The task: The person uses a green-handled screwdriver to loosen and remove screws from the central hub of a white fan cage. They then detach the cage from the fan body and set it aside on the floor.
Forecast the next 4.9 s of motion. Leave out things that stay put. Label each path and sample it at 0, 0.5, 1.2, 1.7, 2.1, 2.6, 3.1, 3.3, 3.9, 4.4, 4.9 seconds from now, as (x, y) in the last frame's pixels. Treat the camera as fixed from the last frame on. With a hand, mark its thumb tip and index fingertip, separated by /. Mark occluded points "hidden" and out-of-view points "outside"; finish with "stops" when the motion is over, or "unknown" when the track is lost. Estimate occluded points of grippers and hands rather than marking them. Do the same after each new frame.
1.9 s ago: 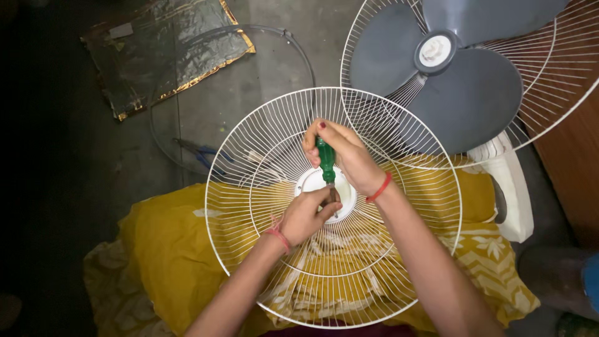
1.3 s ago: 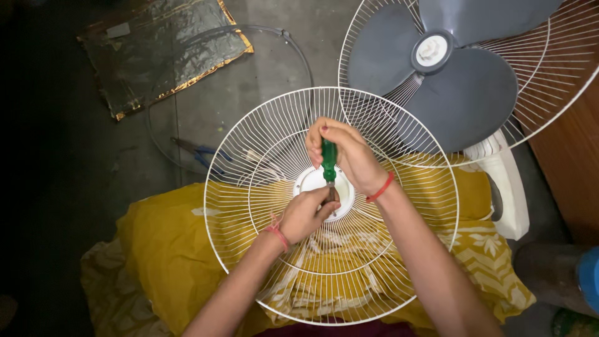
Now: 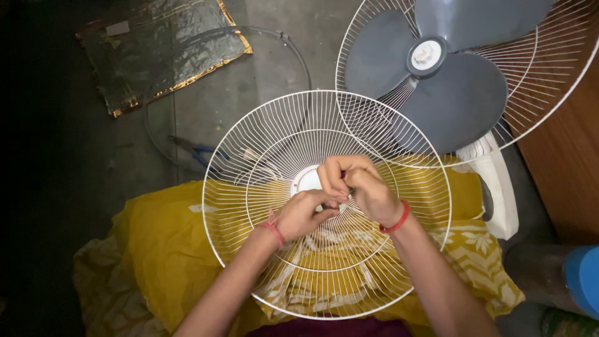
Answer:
green-handled screwdriver: (344, 190) (344, 191) (349, 199) (346, 200) (345, 198) (321, 175) (294, 179) (293, 184) (310, 194) (311, 186) (320, 197)
left hand: (339, 215)/(341, 207) (339, 213)/(337, 211) (342, 214)/(341, 211) (341, 215)/(336, 215) (340, 216)/(336, 216) (328, 205)/(329, 205) (314, 211)/(318, 212) (315, 210)/(318, 209) (319, 214)/(321, 213) (320, 215)/(325, 210) (323, 216)/(326, 209)
right hand: (349, 182)/(351, 191) (354, 165)/(352, 174) (368, 180)/(364, 186) (362, 182)/(355, 187) (353, 186)/(338, 187) (333, 157)/(315, 148) (365, 185)/(356, 162) (368, 185)/(359, 164) (367, 183)/(358, 162) (302, 123)/(288, 175) (298, 142)/(313, 177)

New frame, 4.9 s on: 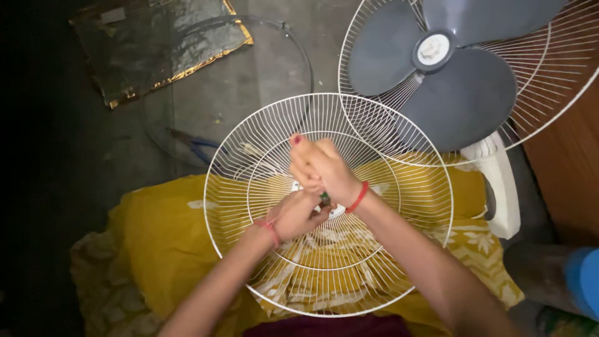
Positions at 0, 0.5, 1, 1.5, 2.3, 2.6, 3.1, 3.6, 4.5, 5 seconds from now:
green-handled screwdriver: (323, 194) (336, 190) (340, 190) (339, 188) (337, 190) (337, 191) (338, 189) (346, 192) (333, 186) (338, 183)
right hand: (301, 138)/(316, 174) (346, 130)/(341, 170) (333, 137)/(354, 175) (338, 129)/(356, 169) (334, 133)/(352, 174) (331, 139)/(349, 177) (343, 135)/(348, 178) (374, 147)/(349, 183) (330, 130)/(329, 172) (360, 135)/(335, 162)

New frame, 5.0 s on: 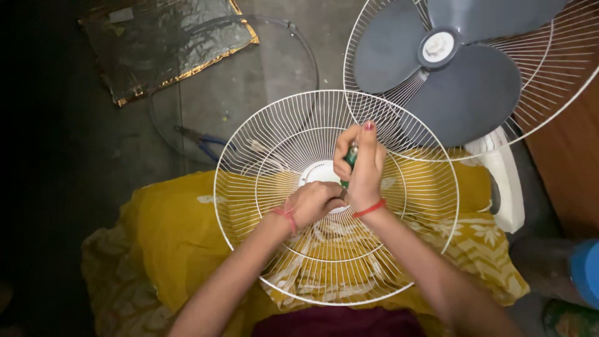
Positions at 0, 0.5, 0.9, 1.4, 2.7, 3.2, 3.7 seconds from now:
green-handled screwdriver: (347, 174) (290, 179) (296, 198) (298, 181) (323, 182) (333, 178) (333, 187)
left hand: (345, 205)/(341, 201) (331, 181)/(338, 181) (325, 177)/(320, 175) (331, 183)/(334, 181) (342, 193)/(332, 198) (348, 193)/(343, 195) (348, 198)/(339, 195)
right hand: (371, 124)/(345, 152) (431, 102)/(427, 89) (368, 150)/(366, 138) (364, 164)/(360, 158) (362, 158)/(355, 151) (307, 107)/(303, 166) (319, 133)/(338, 163)

